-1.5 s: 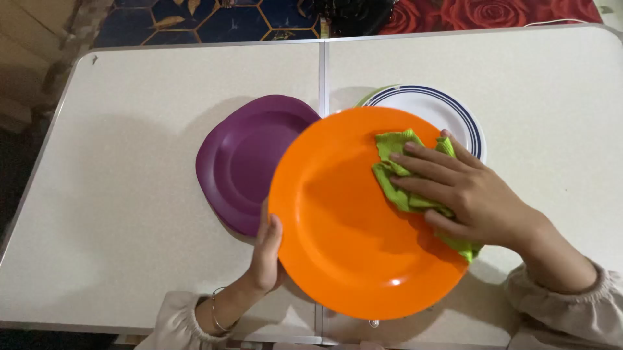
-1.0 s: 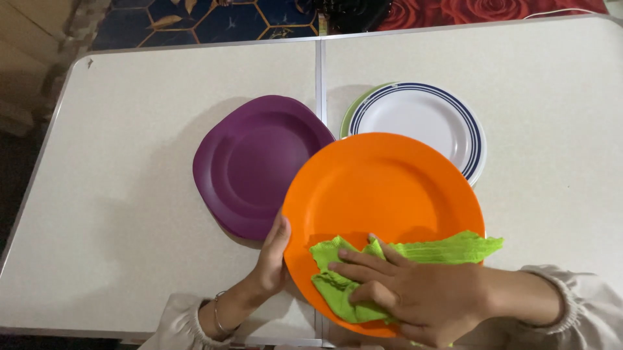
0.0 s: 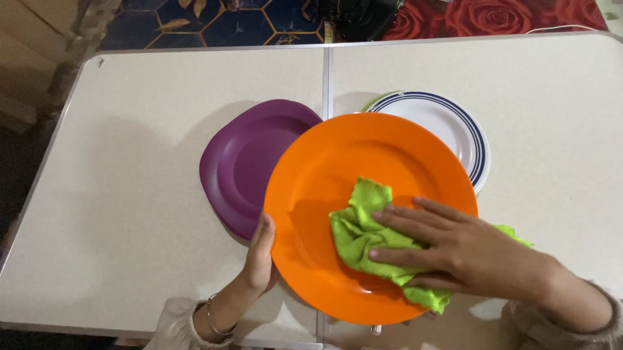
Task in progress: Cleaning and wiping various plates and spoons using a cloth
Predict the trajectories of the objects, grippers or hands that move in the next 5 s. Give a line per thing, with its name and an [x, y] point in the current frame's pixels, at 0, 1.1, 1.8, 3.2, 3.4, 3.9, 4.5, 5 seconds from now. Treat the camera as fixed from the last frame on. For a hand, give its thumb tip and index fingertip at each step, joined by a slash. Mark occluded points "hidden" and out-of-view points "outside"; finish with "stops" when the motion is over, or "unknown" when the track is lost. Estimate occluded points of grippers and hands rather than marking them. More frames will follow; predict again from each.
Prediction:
orange round plate: [371, 219] [383, 238] [385, 235] [364, 201] [338, 201] [302, 176] [359, 234] [320, 185]
green cloth: [375, 238] [389, 197] [368, 165] [497, 160] [434, 170] [389, 235] [383, 158] [286, 274]
left hand: [269, 217]/[286, 195] [302, 241]/[321, 213] [288, 235]/[309, 211] [222, 254]/[254, 199] [232, 224]/[266, 190] [202, 206]/[224, 177] [266, 223]/[297, 210] [221, 199]/[261, 180]
right hand: [409, 287]/[370, 256] [374, 218]/[378, 177] [364, 207]/[346, 167] [483, 169]/[478, 145] [426, 154]/[417, 141] [375, 217]/[371, 213] [383, 195]/[382, 135] [333, 296]/[292, 290]

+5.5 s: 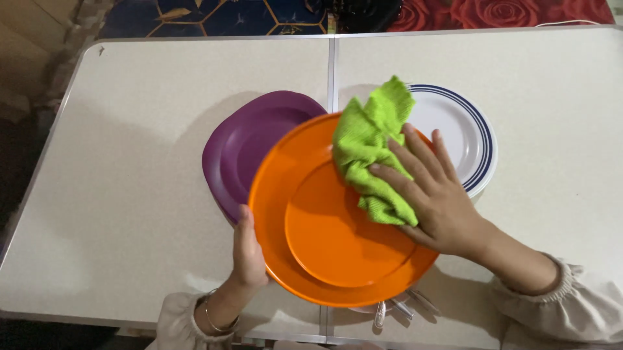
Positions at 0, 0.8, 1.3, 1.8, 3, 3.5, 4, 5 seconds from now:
orange round plate: [348, 210] [326, 189] [347, 206] [310, 183] [255, 140] [259, 139] [262, 139] [323, 132]
green cloth: [375, 154] [391, 146] [294, 261] [392, 192] [493, 205] [502, 232] [470, 227] [527, 223]
stack of plates topped by a white blue-striped plate: [443, 134] [443, 134] [443, 134] [443, 134] [443, 134] [437, 134] [436, 133] [525, 114]
left hand: [242, 208]/[274, 184] [214, 203]/[245, 171] [240, 207]/[283, 208] [197, 191]/[229, 168] [219, 187]/[227, 179] [216, 187]/[226, 178] [215, 185]/[228, 175] [281, 193]/[271, 194]
right hand: [384, 221]/[372, 171] [393, 220]/[388, 162] [333, 286]/[303, 276] [411, 238]/[413, 201] [483, 173]/[477, 179] [475, 176]/[464, 183] [457, 170]/[447, 185] [550, 166]/[536, 173]

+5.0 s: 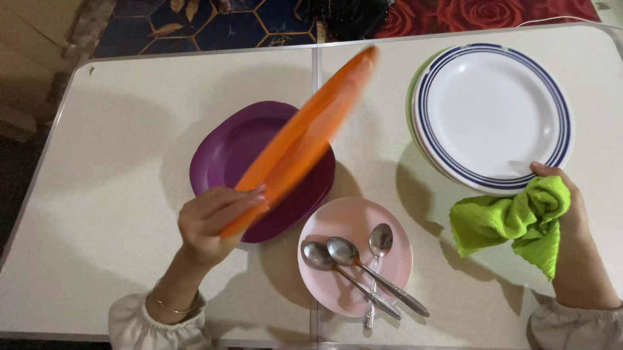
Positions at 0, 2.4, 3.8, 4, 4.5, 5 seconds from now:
orange round plate: [302, 142] [376, 127] stops
green cloth: [516, 222] hidden hidden [548, 177] [389, 214] [394, 153]
stack of plates topped by a white blue-striped plate: [493, 117] hidden [497, 223] stops
purple squarish plate: [258, 165] [258, 165] [192, 145] [291, 159] [372, 200] [388, 225]
left hand: [264, 205]/[253, 206] [206, 174]/[168, 145] [136, 190]/[108, 169] [222, 192]/[224, 178] [310, 221]/[287, 183] [329, 253]/[333, 237]

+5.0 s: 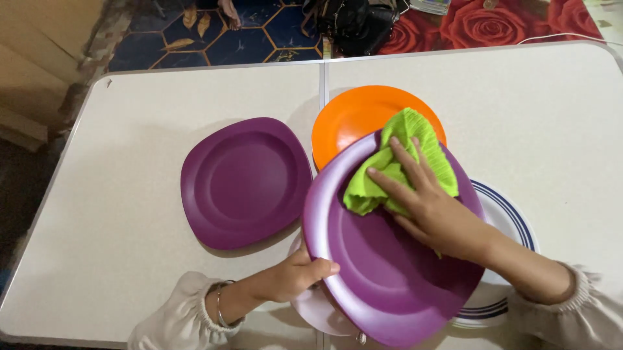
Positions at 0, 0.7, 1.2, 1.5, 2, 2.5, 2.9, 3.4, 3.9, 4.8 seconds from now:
green cloth: [399, 167] [424, 179] [420, 256] [454, 169] [400, 267] [383, 204] [421, 226] [379, 238] [423, 247] [425, 153]
purple squarish plate: [393, 237] [380, 215] [374, 199] [394, 213] [379, 207] [399, 243] [359, 198] [400, 252] [354, 208] [381, 244]
left hand: [334, 264]/[338, 248] [312, 263]/[320, 252] [300, 245]/[310, 226] [326, 264]/[336, 258] [299, 242]/[298, 239] [331, 270]/[337, 259] [287, 232]/[291, 213] [319, 258]/[327, 237] [265, 229]/[273, 186] [308, 208]/[308, 222]
right hand: [393, 213]/[369, 175] [434, 211]/[403, 184] [425, 274]/[391, 284] [457, 193]/[423, 176] [402, 301]/[369, 290] [384, 239]/[353, 215] [424, 261]/[391, 248] [390, 310]/[347, 268] [413, 295]/[396, 292] [413, 184]/[398, 162]

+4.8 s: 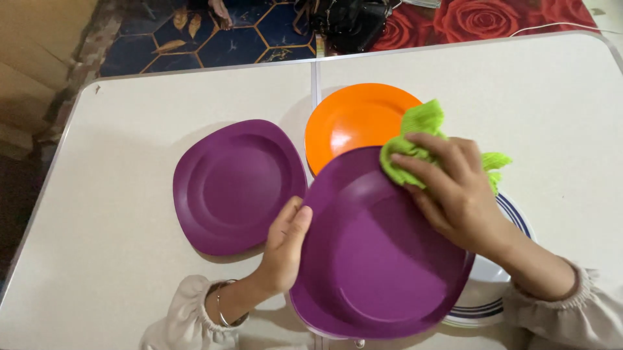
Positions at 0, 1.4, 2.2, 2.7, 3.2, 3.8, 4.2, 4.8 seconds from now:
green cloth: [423, 151] [411, 243] [466, 137] [374, 257] [378, 213] [388, 208] [411, 192] [410, 201]
purple squarish plate: [382, 243] [353, 213] [362, 173] [408, 225] [387, 260] [296, 152] [184, 95] [239, 148]
left hand: [306, 210]/[307, 224] [263, 170]/[274, 169] [294, 202]/[296, 179] [311, 215]/[326, 191] [299, 225]/[316, 208] [210, 168]/[221, 155] [121, 122]/[134, 115] [167, 142]/[187, 148]
right hand: [412, 183]/[396, 160] [385, 285]/[367, 278] [449, 148]/[459, 124] [368, 292]/[329, 274] [377, 243]/[349, 231] [390, 239]/[374, 227] [414, 207]/[397, 195] [415, 213]/[392, 202]

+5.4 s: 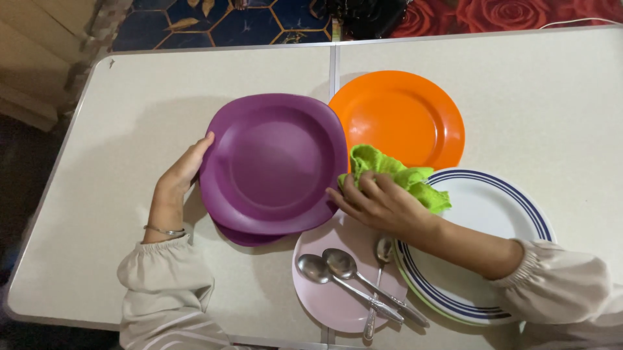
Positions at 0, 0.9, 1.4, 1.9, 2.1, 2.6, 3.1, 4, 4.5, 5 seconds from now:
green cloth: [394, 178] [370, 175] [362, 168] [359, 163] [400, 203] [372, 204] [380, 197] [402, 159] [383, 237] [355, 197]
purple squarish plate: [274, 163] [266, 180] [258, 181] [255, 174] stops
purple squarish plate: [248, 236] [156, 162] [153, 156] [147, 144] [143, 136] [397, 250] [389, 216] [382, 220] [363, 193] [375, 223]
left hand: [219, 128]/[221, 137] [118, 139]/[106, 117] unknown
right hand: [359, 191]/[333, 189] [338, 204]/[334, 186] [334, 191]/[331, 183] [345, 193]/[324, 185] [392, 211]/[374, 183] [385, 260]/[346, 226] [408, 233]/[377, 197] [409, 197]/[385, 180] [406, 264]/[388, 260] [373, 229]/[329, 208]

